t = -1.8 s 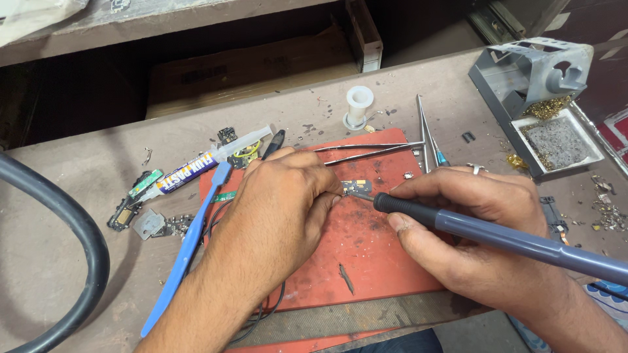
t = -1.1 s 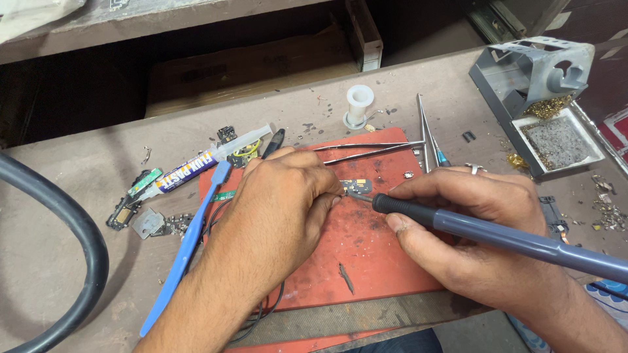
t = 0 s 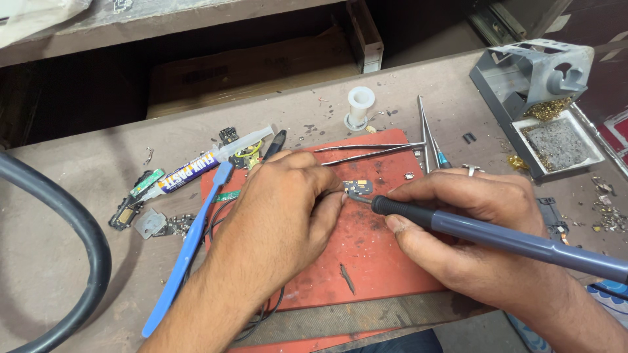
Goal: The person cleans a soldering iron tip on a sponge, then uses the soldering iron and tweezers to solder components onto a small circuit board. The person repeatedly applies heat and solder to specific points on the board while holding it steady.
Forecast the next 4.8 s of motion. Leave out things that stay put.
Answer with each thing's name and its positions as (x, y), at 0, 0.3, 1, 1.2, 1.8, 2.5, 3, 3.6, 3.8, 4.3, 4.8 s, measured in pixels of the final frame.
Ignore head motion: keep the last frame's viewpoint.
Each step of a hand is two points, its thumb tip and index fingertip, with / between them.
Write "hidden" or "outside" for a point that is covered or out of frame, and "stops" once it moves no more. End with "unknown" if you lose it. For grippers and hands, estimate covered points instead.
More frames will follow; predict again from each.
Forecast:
left hand: (337, 198)/(333, 193) (335, 195)/(334, 192) (337, 197)/(334, 195) (337, 197)/(334, 195) (336, 199)/(331, 196) (334, 195)/(333, 192) (333, 194)/(332, 193) (332, 194)/(332, 191) (333, 194)/(331, 192) (338, 193)/(335, 187) (325, 199)/(331, 190)

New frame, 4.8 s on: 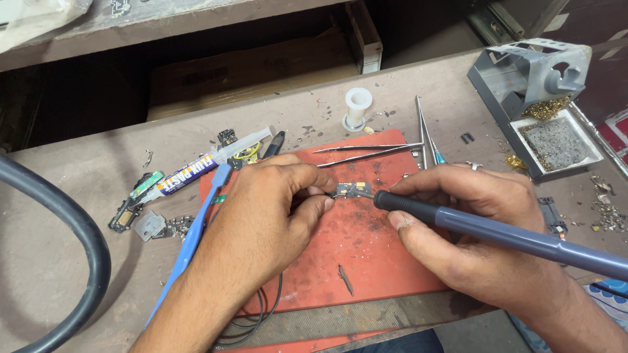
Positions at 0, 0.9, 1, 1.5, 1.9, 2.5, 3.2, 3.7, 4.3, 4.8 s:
blue soldering iron with black grip: (480, 227) (475, 233) (475, 233) (475, 233) (475, 235) stops
right hand: (399, 216)/(394, 194) (397, 224)/(392, 202) (397, 223)/(391, 198) (398, 223)/(393, 201) (396, 225)/(394, 202) (397, 225)/(394, 200) (397, 227)/(394, 202) (400, 226)/(395, 204) stops

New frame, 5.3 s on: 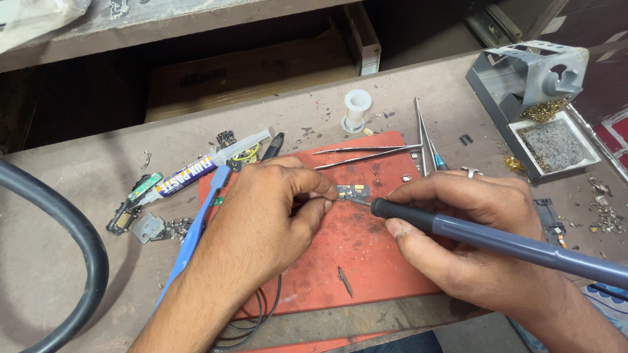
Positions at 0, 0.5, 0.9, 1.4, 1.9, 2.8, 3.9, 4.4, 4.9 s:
blue soldering iron with black grip: (476, 236) (477, 235) (477, 235) (477, 235) (479, 229) (450, 244) (437, 245) stops
left hand: (321, 203)/(331, 195) (320, 204)/(330, 195) (317, 204)/(329, 195) (317, 205)/(327, 196) (318, 204)/(326, 194) (317, 200)/(323, 185) (317, 196)/(314, 181) (313, 192)/(319, 175) (318, 175)/(325, 165)
right hand: (399, 224)/(394, 202) (400, 224)/(396, 200) (399, 224)/(396, 198) (400, 225)/(394, 198) (403, 214)/(398, 190) (388, 213)/(375, 182) (380, 218)/(369, 192) stops

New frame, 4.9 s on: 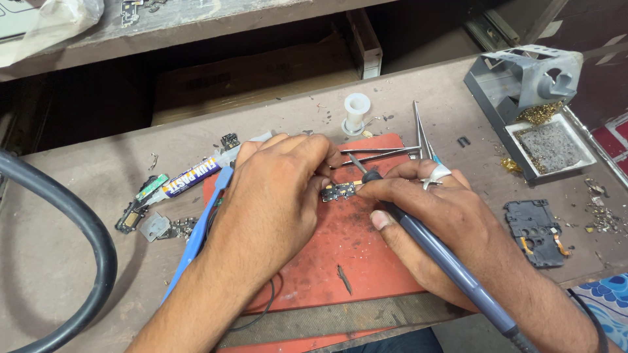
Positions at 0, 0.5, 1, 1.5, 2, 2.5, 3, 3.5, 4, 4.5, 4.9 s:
blue soldering iron with black grip: (437, 249) (436, 251) (436, 251) (437, 242) (429, 232) (438, 231) (419, 236) (419, 218) (423, 212) (439, 215) (440, 215)
small dark circuit board: (341, 191) (340, 192) (342, 193) (346, 191) (352, 195) (353, 197) (347, 193) (356, 185) (362, 183) stops
thin black wire: (272, 293) (276, 283) (281, 278) (277, 289) (266, 308) (269, 304) (214, 230) (212, 227) stops
left hand: (317, 178)/(324, 169) (311, 187)/(337, 183) (315, 182)/(343, 178) (310, 195)/(329, 189) (324, 206)/(347, 189) (327, 197)/(347, 183) (331, 200)/(345, 181) (336, 179)/(344, 168) (342, 186)/(352, 172) stops
right hand: (377, 222)/(366, 197) (377, 221)/(367, 195) (376, 226)/(366, 200) (383, 214)/(376, 184) (382, 213)/(380, 180) (393, 201)/(388, 179) (388, 217)/(369, 184) (356, 230)/(385, 162) (365, 213)/(393, 157) (383, 216)/(401, 159) (383, 217)/(401, 165)

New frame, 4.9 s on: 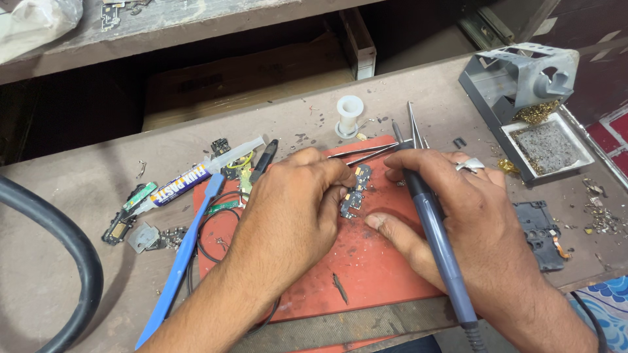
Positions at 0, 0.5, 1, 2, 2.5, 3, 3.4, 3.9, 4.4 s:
blue soldering iron with black grip: (433, 222) (415, 215) (418, 217) (540, 182) (504, 218) (498, 222) stops
right hand: (375, 224)/(392, 170) (358, 221)/(389, 160) (359, 222)/(388, 163) (501, 170)/(470, 165) (418, 207)/(415, 193) (409, 210)/(408, 194) stops

